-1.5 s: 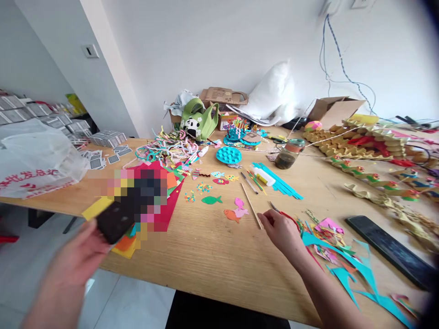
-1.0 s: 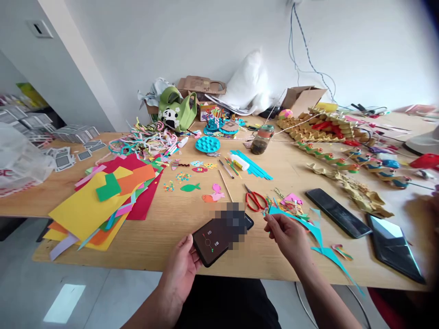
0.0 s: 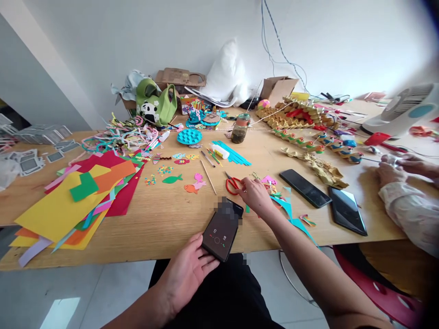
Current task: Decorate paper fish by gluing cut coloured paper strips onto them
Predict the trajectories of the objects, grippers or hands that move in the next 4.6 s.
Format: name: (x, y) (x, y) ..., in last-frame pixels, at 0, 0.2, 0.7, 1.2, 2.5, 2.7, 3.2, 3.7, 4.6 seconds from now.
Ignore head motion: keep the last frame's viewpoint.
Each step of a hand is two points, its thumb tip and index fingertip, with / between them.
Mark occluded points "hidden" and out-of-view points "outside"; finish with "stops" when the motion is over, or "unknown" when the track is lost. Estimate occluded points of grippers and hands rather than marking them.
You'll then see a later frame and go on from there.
black smartphone with call screen: (223, 228) (225, 231) (227, 226) (235, 220) (238, 221) stops
left hand: (204, 236)/(209, 229) (205, 240)/(210, 235) (206, 236)/(214, 236) (218, 232)/(222, 231) (193, 239)/(200, 233) (193, 238)/(200, 233) (188, 225)/(190, 219) (184, 223)/(184, 216) (186, 222)/(186, 216)
right hand: (239, 189)/(241, 187) (237, 187)/(238, 185) (240, 179)/(241, 179) (259, 219)/(256, 217) (251, 253)/(244, 238) (257, 250)/(250, 239) (269, 247)/(264, 238) (263, 255)/(255, 240) (278, 261)/(265, 263)

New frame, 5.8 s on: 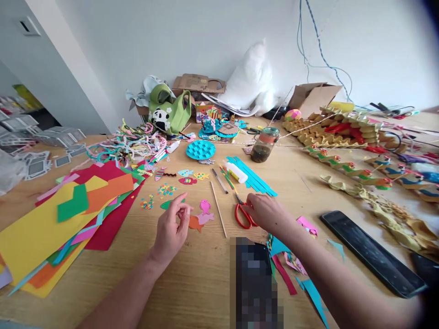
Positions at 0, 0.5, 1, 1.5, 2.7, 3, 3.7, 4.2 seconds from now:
left hand: (187, 210)/(188, 195) (186, 209)/(186, 195) (185, 207)/(183, 193) (190, 216)/(197, 202) (188, 221)/(197, 206) (190, 221)/(199, 205) (223, 283)/(242, 245) (229, 288)/(250, 245)
right hand: (246, 204)/(250, 209) (244, 173)/(249, 175) unknown

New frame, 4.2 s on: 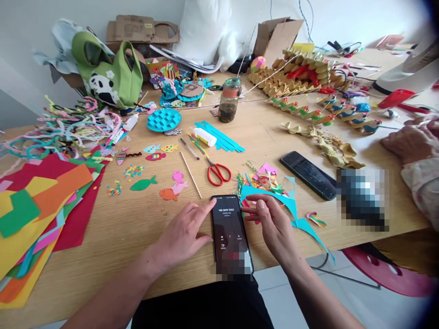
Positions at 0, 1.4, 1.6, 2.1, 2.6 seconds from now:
right hand: (258, 201)/(247, 200) (261, 196)/(248, 203) stops

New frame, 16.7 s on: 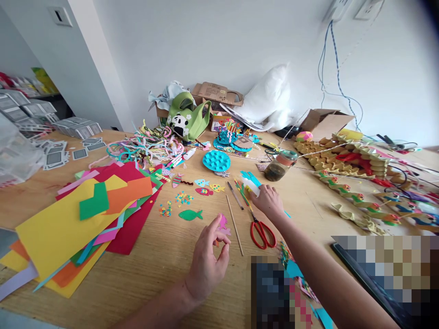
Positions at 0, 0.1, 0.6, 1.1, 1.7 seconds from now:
right hand: (252, 192)/(259, 192) (252, 192)/(259, 192) (251, 192)/(257, 190) (253, 191)/(255, 185) (240, 193)/(241, 192)

